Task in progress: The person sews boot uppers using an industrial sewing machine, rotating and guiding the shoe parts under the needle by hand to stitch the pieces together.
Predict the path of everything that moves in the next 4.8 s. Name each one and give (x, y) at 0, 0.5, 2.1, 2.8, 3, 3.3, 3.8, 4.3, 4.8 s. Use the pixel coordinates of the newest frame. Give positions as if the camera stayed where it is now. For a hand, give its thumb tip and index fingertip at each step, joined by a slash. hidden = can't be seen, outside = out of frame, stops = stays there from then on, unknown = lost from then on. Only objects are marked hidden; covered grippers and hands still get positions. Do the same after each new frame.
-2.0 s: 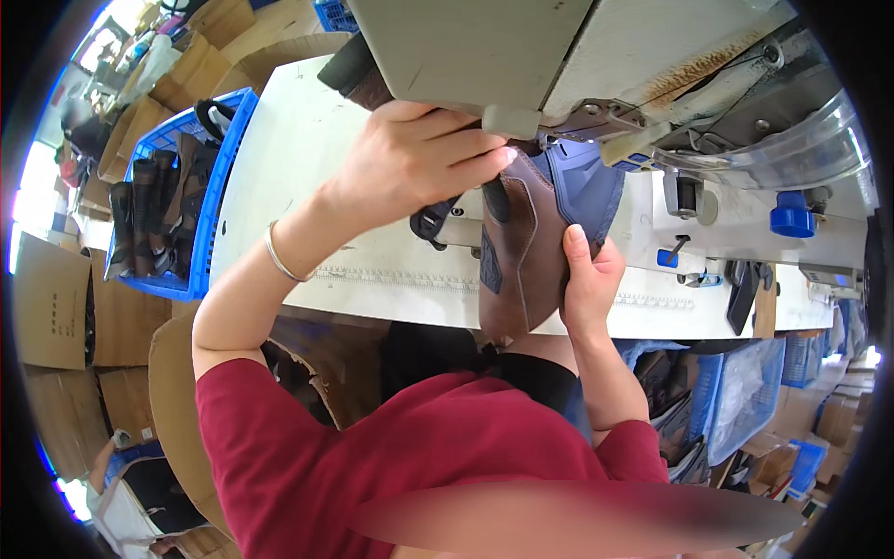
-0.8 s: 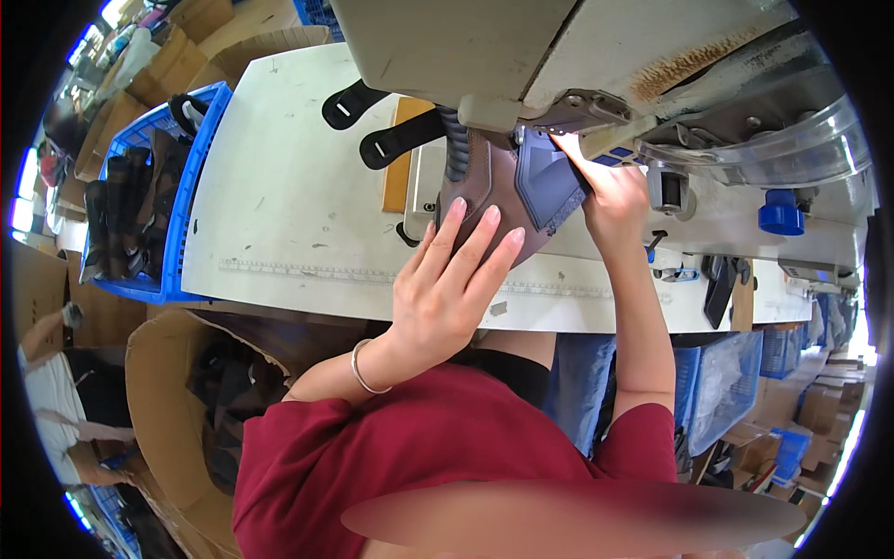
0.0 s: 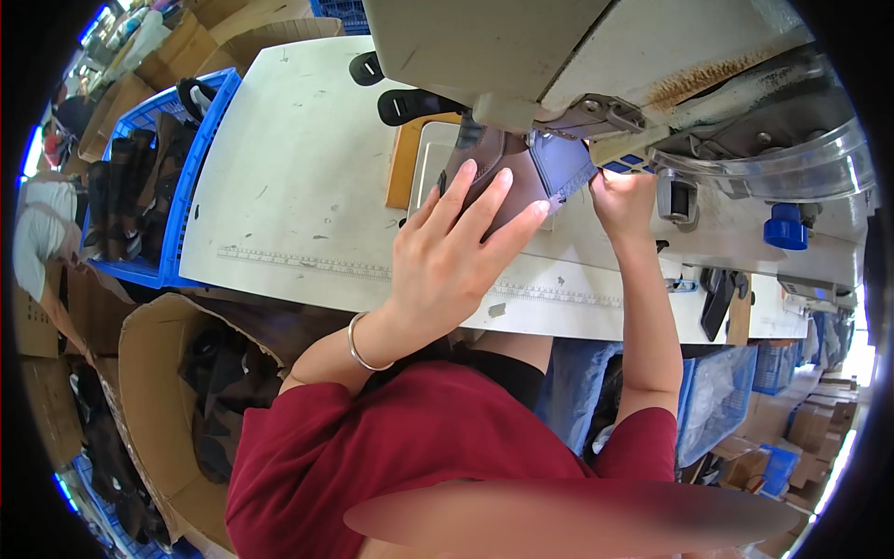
brown and black boot upper: (506, 165) (515, 160) (516, 143) (382, 111) (357, 153) (387, 206) (400, 186) (403, 190) (404, 197)
left hand: (484, 223)/(537, 205) (486, 208)/(525, 195) (453, 140)/(496, 138) (401, 237)/(417, 201) (407, 319)/(418, 271) (344, 263)/(381, 203) (361, 238)/(403, 195) (357, 239)/(403, 206) (368, 257)/(411, 222)
right hand: (587, 161)/(594, 154) (587, 176)/(598, 166) (585, 160)/(597, 152) (439, 154)/(424, 154) (424, 195)/(412, 192) (467, 257)/(459, 248) (488, 241)/(474, 231) (487, 251)/(476, 250) (499, 300)/(489, 313)

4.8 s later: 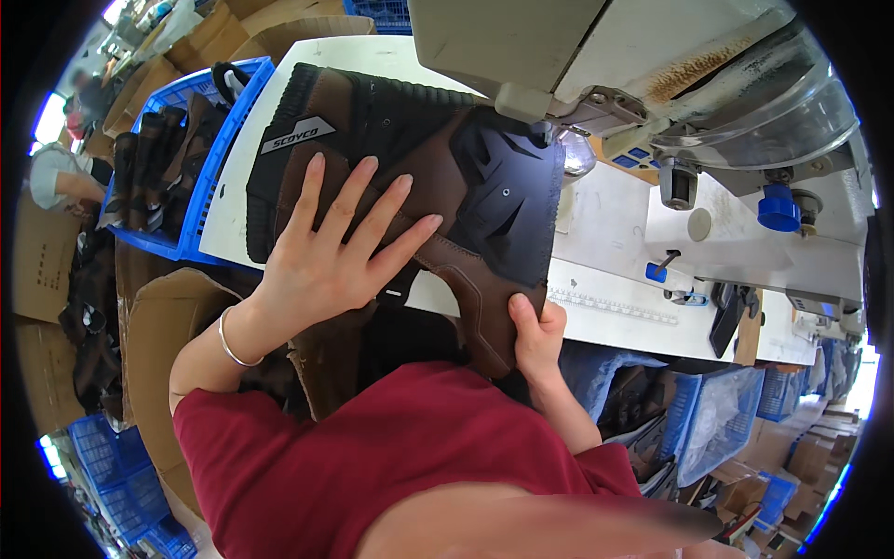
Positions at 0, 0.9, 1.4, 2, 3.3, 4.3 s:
brown and black boot upper: (426, 189) (476, 150) (482, 127) (372, 160) (385, 305) (418, 216)
left hand: (388, 242)/(432, 211) (402, 121)/(458, 87) (422, 115)/(466, 77) (300, 257)/(305, 214) (399, 232)/(389, 227) (385, 281)/(422, 252)
right hand: (511, 296)/(500, 308) (532, 176)/(511, 185) (543, 189)/(529, 181) (423, 238)/(442, 194) (413, 299)/(440, 289) (517, 212)/(504, 221)

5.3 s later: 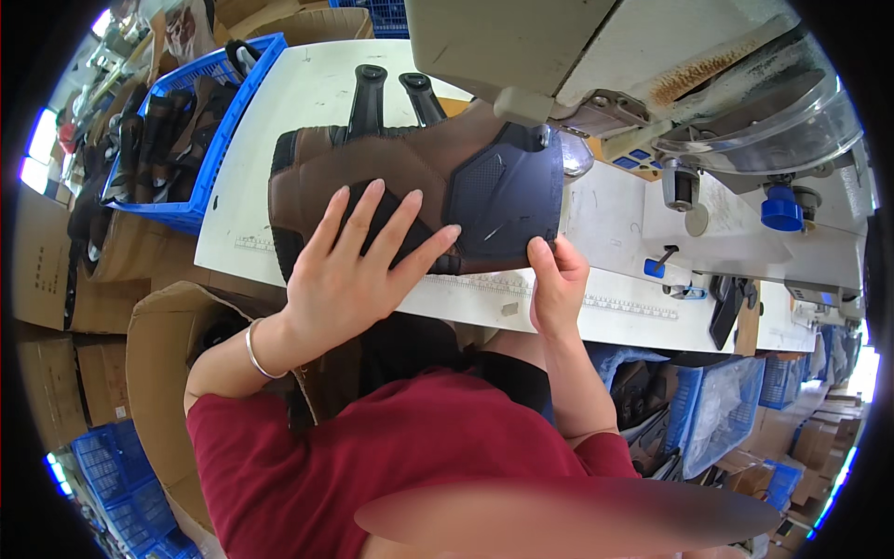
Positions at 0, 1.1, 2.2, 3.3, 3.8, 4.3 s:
brown and black boot upper: (426, 189) (459, 128) hidden hidden hidden hidden
brown and black boot upper: hidden hidden hidden (587, 375) (533, 303) (439, 310)
left hand: (400, 254)/(445, 225) (411, 136)/(449, 109) (494, 397)/(513, 396) (547, 351)/(562, 273) (506, 328)/(523, 302) (339, 229)/(358, 204)
right hand: (532, 242)/(518, 228) (602, 153)/(590, 139) (567, 412)/(575, 398) (673, 444)/(656, 413) (575, 258)/(578, 248) (458, 238)/(499, 246)

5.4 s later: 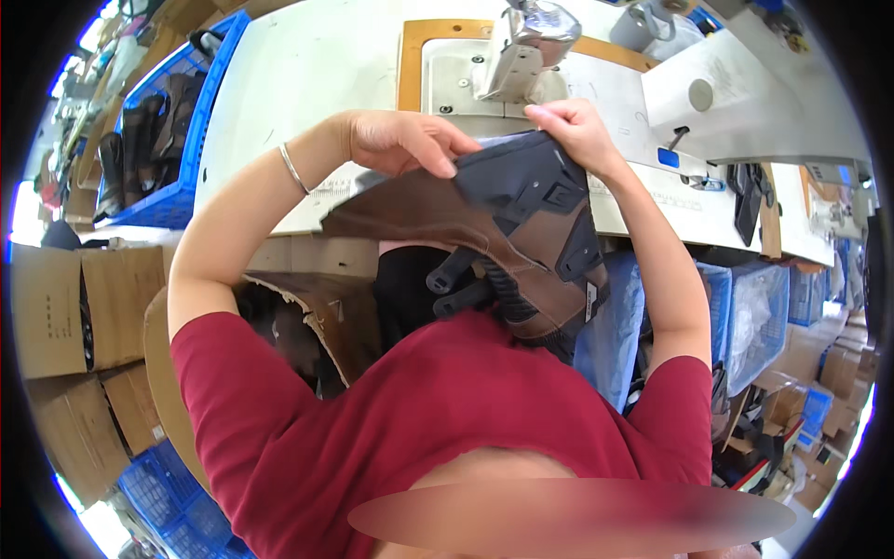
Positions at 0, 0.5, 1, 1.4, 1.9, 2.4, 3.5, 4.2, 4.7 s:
brown and black boot upper: (510, 231) (542, 213) (616, 158) (557, 90) (548, 81) (548, 80) (546, 75) (540, 72) (529, 71)
left hand: (460, 179)/(486, 180) (495, 174)/(501, 160) (552, 100)/(559, 101) (472, 30)/(494, 56) (482, 53)/(480, 39) (478, 47)/(481, 28) (475, 43)/(477, 32) (476, 41)/(480, 33) (475, 42)/(481, 47)
right hand: (532, 105)/(545, 128) (865, 214)/(857, 201) (822, 235)/(816, 211) (687, 69)/(695, 49) (676, 62)/(689, 54) (676, 90)/(697, 60) (674, 64)/(687, 49) (674, 50)/(685, 39) (682, 41)/(684, 42)

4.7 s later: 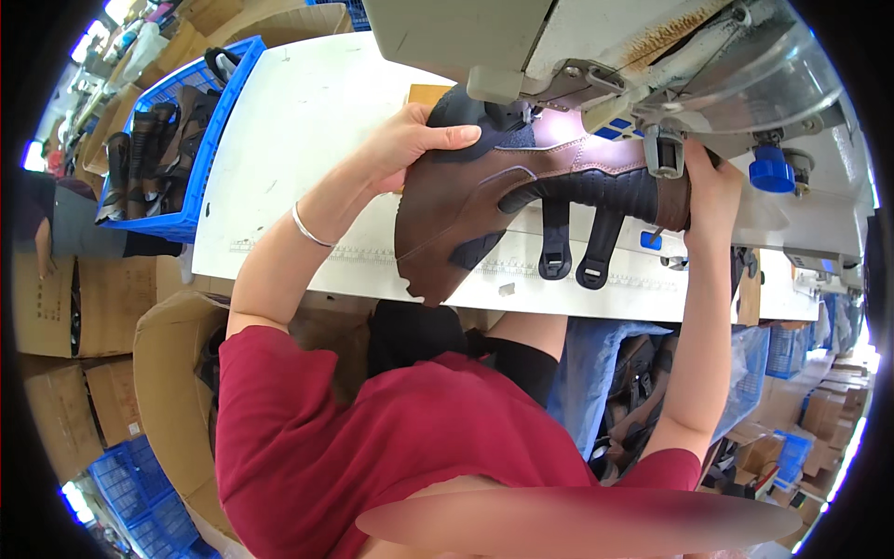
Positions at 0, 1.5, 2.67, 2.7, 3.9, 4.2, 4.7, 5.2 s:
brown and black boot upper: (524, 165) (520, 168) (523, 185) (523, 186) (528, 175) (529, 164) (521, 148) (517, 138)
left hand: (476, 133)/(482, 133) (491, 154)/(510, 161) (506, 166)/(509, 169) (507, 165)/(510, 169) (503, 126)/(506, 133) (498, 114)/(504, 126) (479, 107)/(478, 126) (481, 119)/(485, 129)
right hand: (679, 139)/(681, 136) (566, 133)/(550, 121) (563, 140)/(573, 126) (563, 140)/(573, 125) (565, 116)/(547, 123) (563, 115)/(562, 112) (544, 219)/(540, 172) (571, 202)/(553, 170)

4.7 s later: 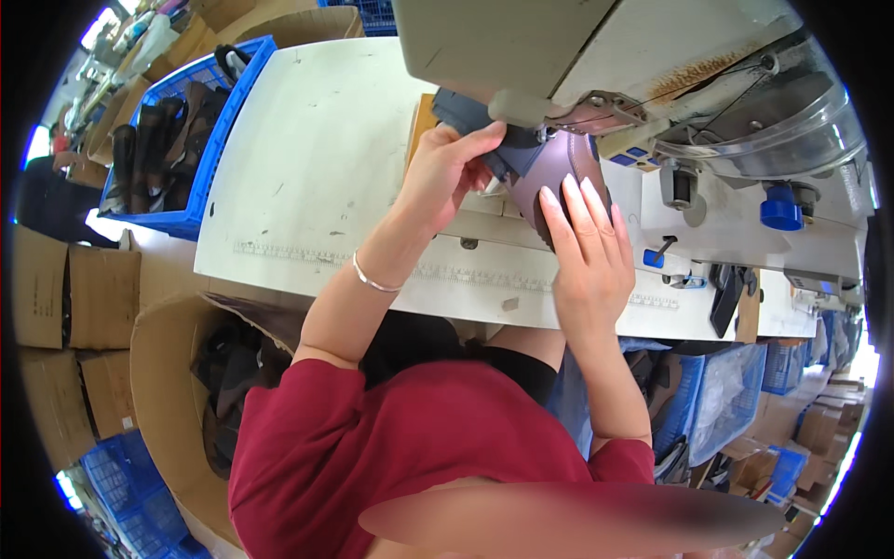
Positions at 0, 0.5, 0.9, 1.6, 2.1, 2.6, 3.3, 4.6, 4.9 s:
brown and black boot upper: (538, 165) (534, 155) (526, 149) (512, 135) (445, 227) (488, 257) (531, 250) (509, 261) (482, 255)
left hand: (498, 121)/(496, 139) (499, 133)/(502, 143) (503, 135)/(505, 142) (491, 124)/(495, 161) (379, 260)/(390, 190) (442, 427)/(451, 342) (544, 421)/(553, 376) (445, 405)/(469, 332) (447, 424)/(475, 409)
right hand: (556, 237)/(556, 190) (584, 221)/(568, 188) (596, 207)/(580, 181) (609, 172)/(590, 147) (533, 208)/(521, 198) (576, 191)/(573, 194) (572, 174)/(590, 158) (588, 158)/(587, 161) (590, 185)/(581, 171)

